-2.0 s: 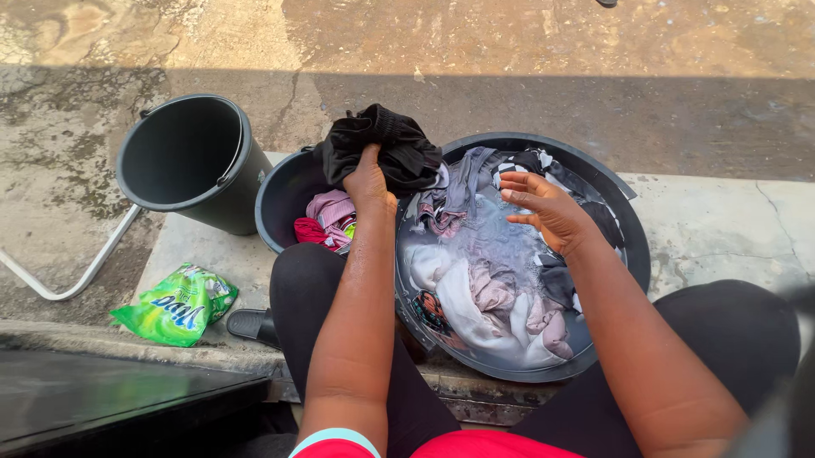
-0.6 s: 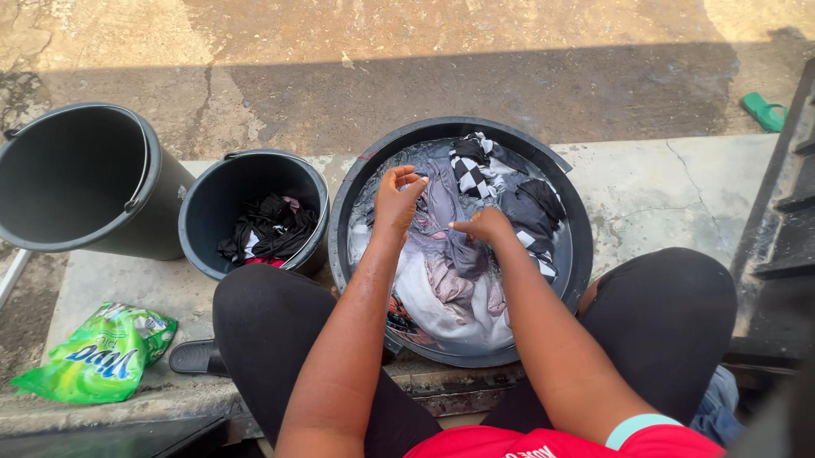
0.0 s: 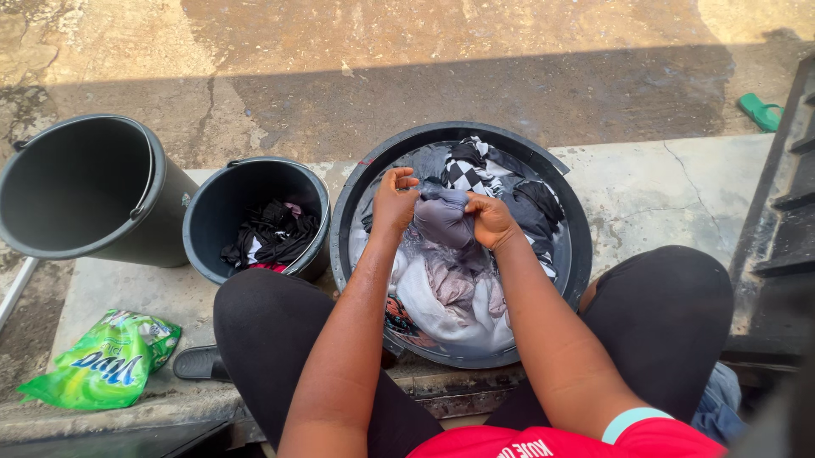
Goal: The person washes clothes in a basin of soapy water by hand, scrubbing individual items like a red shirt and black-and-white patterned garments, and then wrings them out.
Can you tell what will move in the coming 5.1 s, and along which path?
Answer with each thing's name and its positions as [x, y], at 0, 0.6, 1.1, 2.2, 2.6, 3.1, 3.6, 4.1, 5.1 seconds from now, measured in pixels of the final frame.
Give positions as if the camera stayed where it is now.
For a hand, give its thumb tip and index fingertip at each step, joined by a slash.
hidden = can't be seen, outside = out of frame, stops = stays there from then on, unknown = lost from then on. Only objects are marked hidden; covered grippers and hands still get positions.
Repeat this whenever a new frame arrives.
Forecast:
grey and pink garment: [444, 219] [448, 223] [435, 242] [424, 214] [427, 221] [448, 237] [424, 245] [439, 222] [430, 247]
left hand: [418, 195]/[412, 171] [424, 226]/[411, 202] [414, 263]/[404, 237] [388, 197]/[390, 201] [424, 253]/[418, 232] [430, 252]/[420, 246] [400, 213]/[437, 215] [423, 217]/[432, 213] [418, 245]/[407, 236]
right hand: [468, 206]/[454, 198] [476, 188]/[484, 179] [436, 270]/[440, 242] [467, 214]/[467, 192] [447, 233]/[461, 207] [463, 239]/[460, 220] [426, 283]/[412, 263] [435, 206]/[444, 194] [432, 274]/[432, 232]

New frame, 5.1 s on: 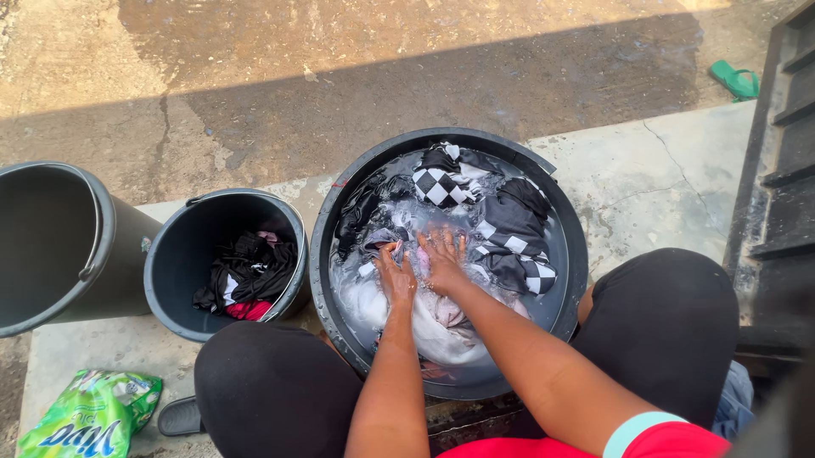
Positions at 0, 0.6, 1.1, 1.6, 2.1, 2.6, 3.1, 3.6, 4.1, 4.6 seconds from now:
grey and pink garment: [419, 254] [406, 211] [442, 240] [448, 252] [436, 241] [444, 237] [494, 252] [476, 250] [436, 246] [440, 258]
left hand: [407, 253]/[393, 245] [371, 218]/[373, 211] [412, 221]/[447, 228] [450, 251]/[456, 249] [460, 271]/[441, 267] [464, 266]/[441, 246] [468, 263]/[506, 272] [483, 269]/[496, 249] [467, 252]/[454, 249] [460, 264]/[437, 251]
right hand: [424, 282]/[420, 239] [439, 221]/[437, 198] [454, 226]/[447, 210] [469, 252]/[437, 217] [432, 241]/[437, 233] [431, 212]/[440, 213] [564, 176]/[449, 162] [475, 237]/[483, 231] [409, 234]/[433, 233] [421, 222]/[433, 241]

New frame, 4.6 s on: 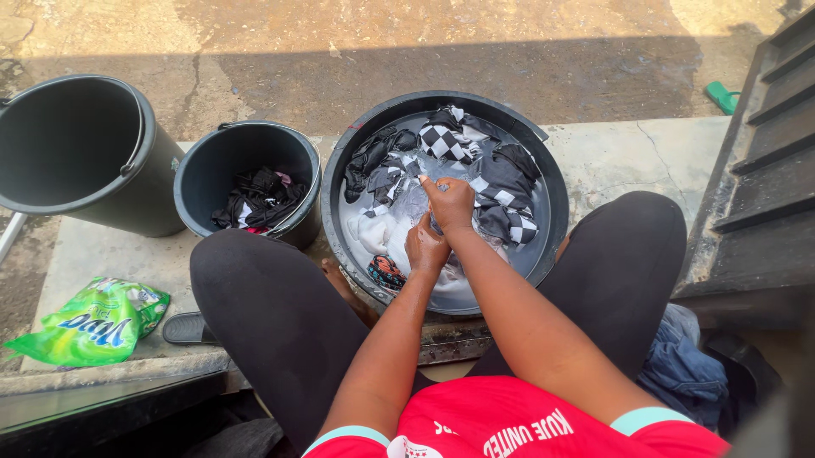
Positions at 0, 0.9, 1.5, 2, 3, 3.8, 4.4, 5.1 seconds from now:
grey and pink garment: [436, 221] [256, 193] stops
orange, teal and black patterned garment: [386, 272] [386, 272] [386, 272] [386, 272] hidden [416, 218] [422, 216] hidden
left hand: [453, 224]/[434, 214] [372, 130]/[337, 124] [422, 146]/[406, 119] [419, 148]/[410, 128] [401, 163]/[394, 146] [405, 219]/[404, 183] [423, 259]/[407, 235] [428, 259]/[412, 244]
right hand: [422, 178]/[431, 199] [430, 207]/[431, 208] [435, 202]/[435, 197] [420, 234]/[429, 231] [410, 277]/[413, 273] [444, 208]/[458, 177] [437, 234]/[456, 205] [439, 241]/[446, 233]

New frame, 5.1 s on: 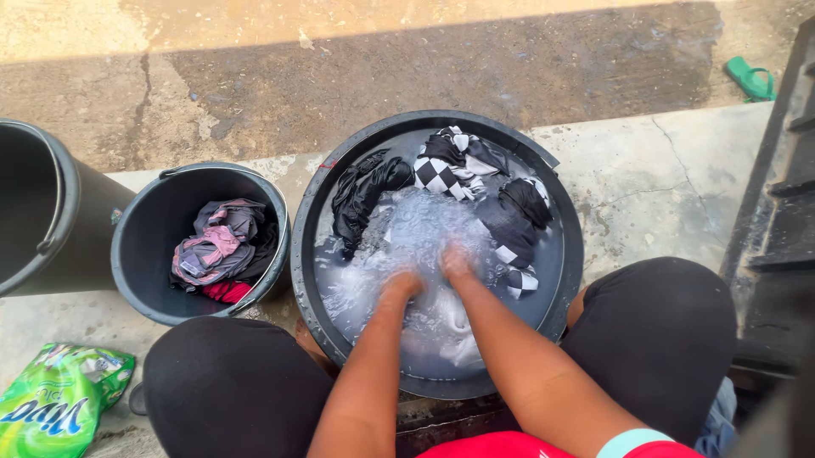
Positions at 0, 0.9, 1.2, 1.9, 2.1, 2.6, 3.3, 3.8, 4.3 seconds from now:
orange, teal and black patterned garment: hidden [414, 252] [425, 265] [416, 268] [420, 265] [419, 284] [440, 294] [455, 324] [537, 385]
left hand: [424, 288]/[404, 267] [400, 250]/[391, 237] [394, 253]/[390, 250] [419, 246]/[404, 239] [421, 246]/[405, 236] [408, 261]/[398, 261] [389, 249]/[373, 250] [354, 241]/[338, 237] [343, 223]/[351, 221]
right hand: [435, 259]/[442, 249] [409, 289]/[410, 276] [432, 224]/[433, 217] [486, 199]/[480, 198] [486, 192]/[470, 192] [482, 192]/[449, 190] [451, 207]/[434, 213] [431, 324]/[430, 331] [747, 377]/[722, 390]

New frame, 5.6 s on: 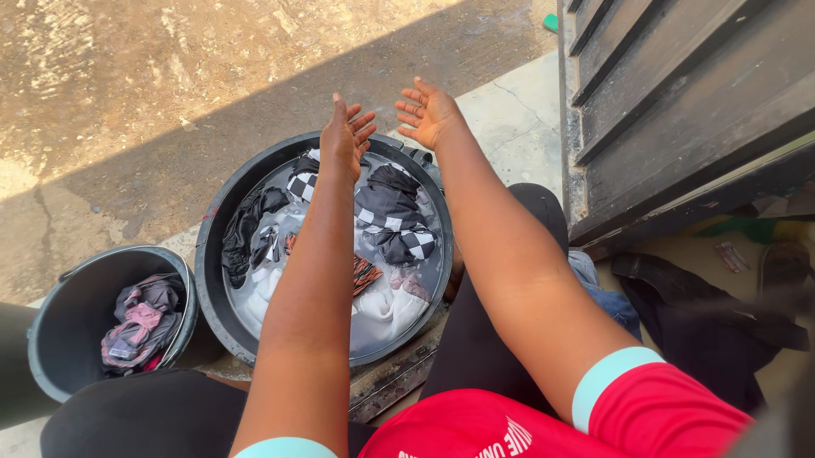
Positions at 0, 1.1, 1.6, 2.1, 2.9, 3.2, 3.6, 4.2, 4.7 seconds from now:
orange, teal and black patterned garment: [357, 270] [270, 256] [329, 259] [290, 273] [257, 305] [297, 279] [320, 265] hidden hidden
left hand: [336, 99]/[359, 109] [305, 241]/[286, 217] [361, 279]/[345, 262] [290, 250]/[307, 246] [272, 254]/[301, 249] [315, 247]/[312, 243] [368, 296]/[333, 256] [353, 286]/[346, 284] [355, 284]/[346, 283]
right hand: [419, 81]/[403, 95] [320, 226]/[308, 216] [367, 256]/[386, 252] [305, 264]/[316, 245] [266, 290]/[279, 264] [318, 201]/[329, 212] [340, 229]/[353, 201] [375, 281]/[377, 250] [377, 297]/[383, 280]

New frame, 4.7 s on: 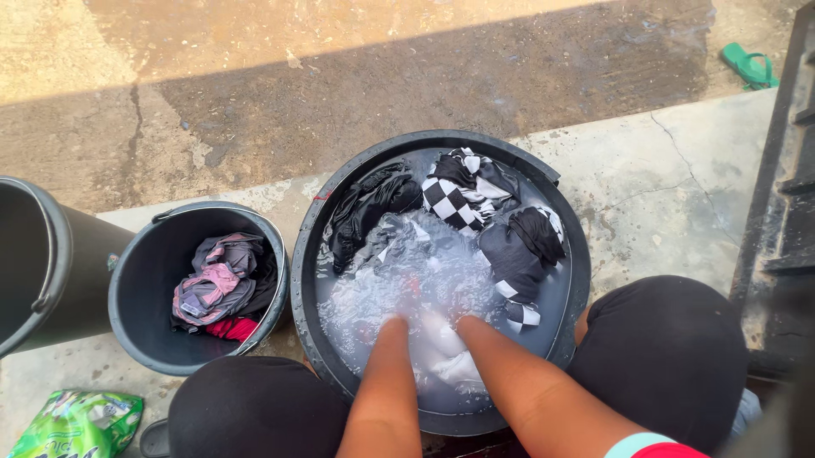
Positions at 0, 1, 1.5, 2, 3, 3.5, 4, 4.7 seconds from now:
orange, teal and black patterned garment: hidden [394, 264] [363, 311] [385, 197] [412, 276] [436, 289] [421, 304] [450, 277]
left hand: [415, 285]/[404, 278] [378, 230]/[409, 210] [322, 145]/[369, 129] unknown
right hand: [435, 305]/[444, 287] [366, 255]/[373, 255] [355, 261]/[359, 240] [365, 260]/[370, 234] [420, 256]/[415, 238] [423, 236]/[415, 226] [373, 316]/[395, 285] [478, 200]/[487, 226]

